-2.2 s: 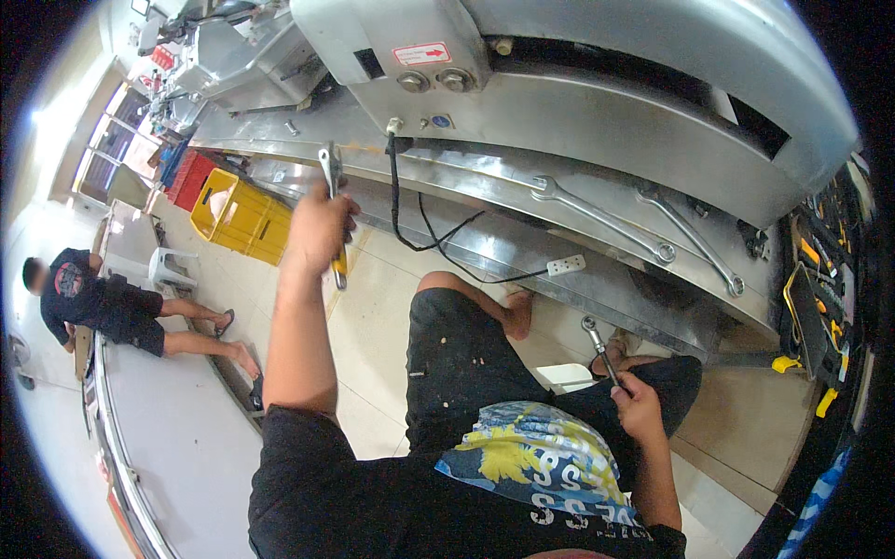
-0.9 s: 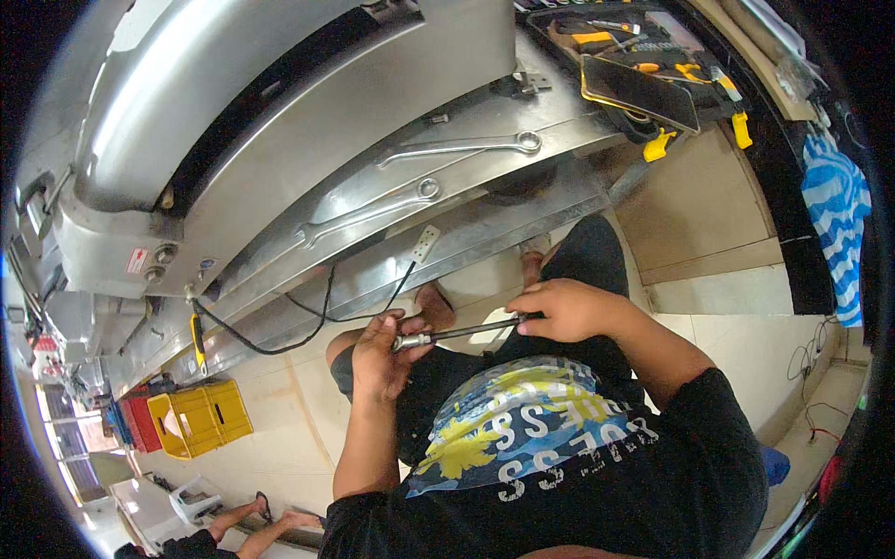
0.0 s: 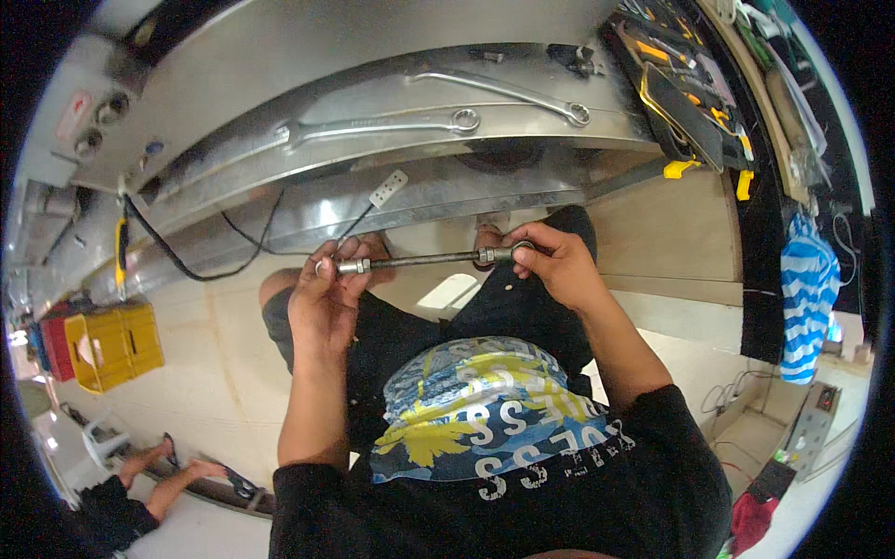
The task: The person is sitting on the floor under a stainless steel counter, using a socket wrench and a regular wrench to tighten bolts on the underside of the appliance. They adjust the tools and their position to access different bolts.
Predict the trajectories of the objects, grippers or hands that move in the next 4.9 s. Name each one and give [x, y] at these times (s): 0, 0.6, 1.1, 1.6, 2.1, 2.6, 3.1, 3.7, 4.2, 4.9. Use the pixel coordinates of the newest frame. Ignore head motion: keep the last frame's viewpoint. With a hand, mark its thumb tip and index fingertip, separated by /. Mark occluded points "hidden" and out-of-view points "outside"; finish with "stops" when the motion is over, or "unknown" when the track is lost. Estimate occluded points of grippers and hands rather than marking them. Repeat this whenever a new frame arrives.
metal tie rod with eye ends: [427, 259] [421, 270] [409, 256] [424, 247] [435, 277] [453, 296] [462, 295] [474, 289] stops
dark hex bolt with nut: [576, 60] [576, 60] [576, 60] [576, 60] [576, 60] [582, 58] [535, 173] [482, 258] [472, 265] [468, 267]
left hand: [325, 258]/[336, 242] [328, 268]/[344, 256] [298, 262]/[325, 238] [309, 256]/[328, 243] [342, 254]/[357, 252] [375, 260]/[387, 260] [408, 264]/[415, 259] [472, 263]/[468, 247] [470, 271]/[470, 255] [461, 272]/[464, 254]
right hand: [516, 257]/[509, 242] [527, 241]/[520, 225] [524, 236]/[518, 228] [518, 237]/[514, 220] [596, 117]/[601, 98] [584, 69]/[591, 58] [558, 164]/[539, 167] [503, 252]/[488, 248] [488, 263]/[480, 254] [480, 268]/[471, 263]

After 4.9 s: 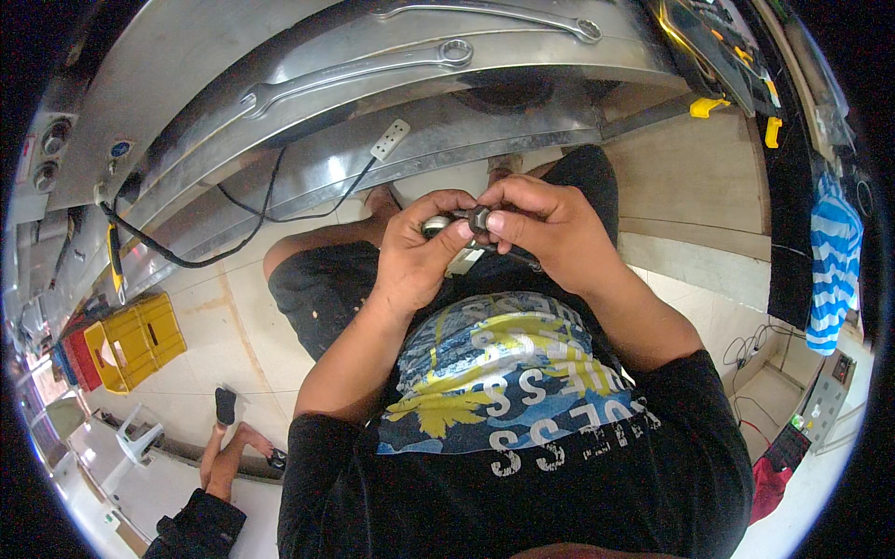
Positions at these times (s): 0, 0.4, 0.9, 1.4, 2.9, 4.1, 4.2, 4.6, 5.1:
metal tie rod with eye ends: [487, 246] [485, 247] [482, 239] [485, 243] [488, 221] [483, 217] [487, 218] stops
dark hex bolt with nut: [477, 219] [476, 216] [482, 213] [478, 211] [587, 23] outside stops
smartphone in yellow case: [703, 50] [703, 50] [703, 50] [703, 50] [703, 50] [704, 74] [708, 76] outside outside
left hand: [469, 225]/[472, 204] [466, 223]/[472, 206] [470, 215]/[475, 208] [467, 220]/[473, 210] [436, 195]/[441, 180] [427, 184]/[434, 174] [433, 181]/[445, 171] [445, 185]/[450, 177] [444, 188]/[444, 183]
right hand: [490, 220]/[480, 215] [494, 214]/[480, 211] [485, 233]/[486, 202] [495, 209]/[487, 187] [620, 37]/[622, 25] [731, 141]/[739, 68] [722, 144]/[747, 67] [543, 13]/outside [567, 38]/outside

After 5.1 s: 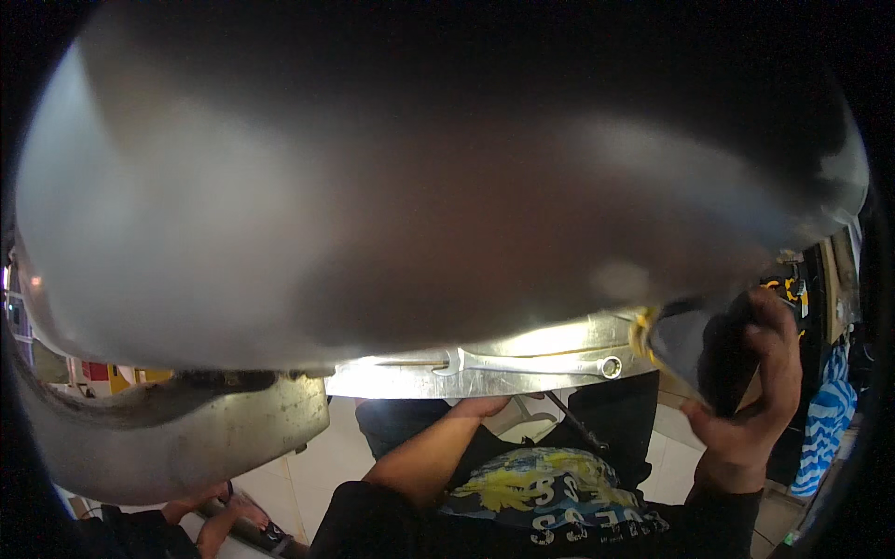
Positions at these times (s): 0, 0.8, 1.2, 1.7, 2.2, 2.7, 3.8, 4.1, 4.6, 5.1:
metal tie rod with eye ends: [566, 412] [569, 409] [567, 409] [564, 409] [562, 409] [568, 416] [560, 417] [555, 417] [544, 419] [548, 416]
smartphone in yellow case: [699, 349] [730, 341] [723, 331] [713, 320] [704, 308] [705, 230] [699, 114] [718, 126] [754, 236] [739, 239]
left hand: [536, 381]/[533, 370] [518, 364]/[517, 353] [505, 257]/[504, 251] [486, 205]/[486, 201] [516, 372]/[525, 363] [531, 380]/[542, 370] [538, 389]/[541, 369] [536, 391]/[537, 373] [529, 395]/[529, 379] [522, 390]/[523, 374]
right hand: [691, 400]/[748, 322] [683, 328]/[720, 260] [662, 331]/[683, 279] [653, 318]/[666, 274] [666, 288]/[682, 263] [672, 237]/[700, 203] [736, 195]/[738, 164] [739, 199]/[749, 176] [762, 326]/[778, 297] [733, 303]/[755, 284]

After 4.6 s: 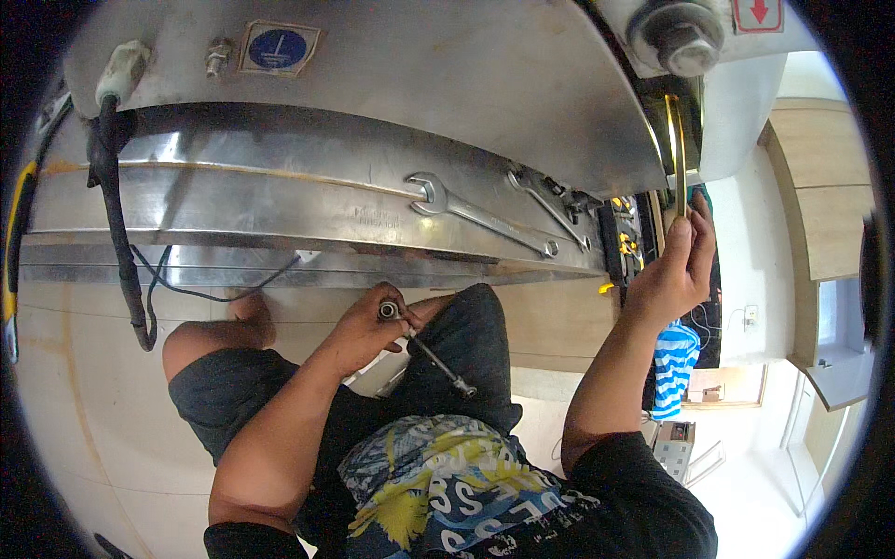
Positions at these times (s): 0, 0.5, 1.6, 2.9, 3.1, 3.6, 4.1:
smartphone in yellow case: [680, 161] [668, 160] [667, 174] [679, 179] [673, 173] [675, 156] [679, 163]
left hand: [409, 326]/[404, 309] [398, 322]/[393, 306] [392, 320]/[388, 302] [389, 319]/[389, 303] [395, 319]/[393, 301] [414, 317]/[407, 303] [413, 317]/[408, 302]
right hand: [682, 219]/[687, 206] [662, 201]/[673, 193] [660, 192]/[677, 186] [678, 211]/[692, 203] [676, 211]/[689, 203] [688, 212]/[687, 195] [687, 186]/[682, 168]

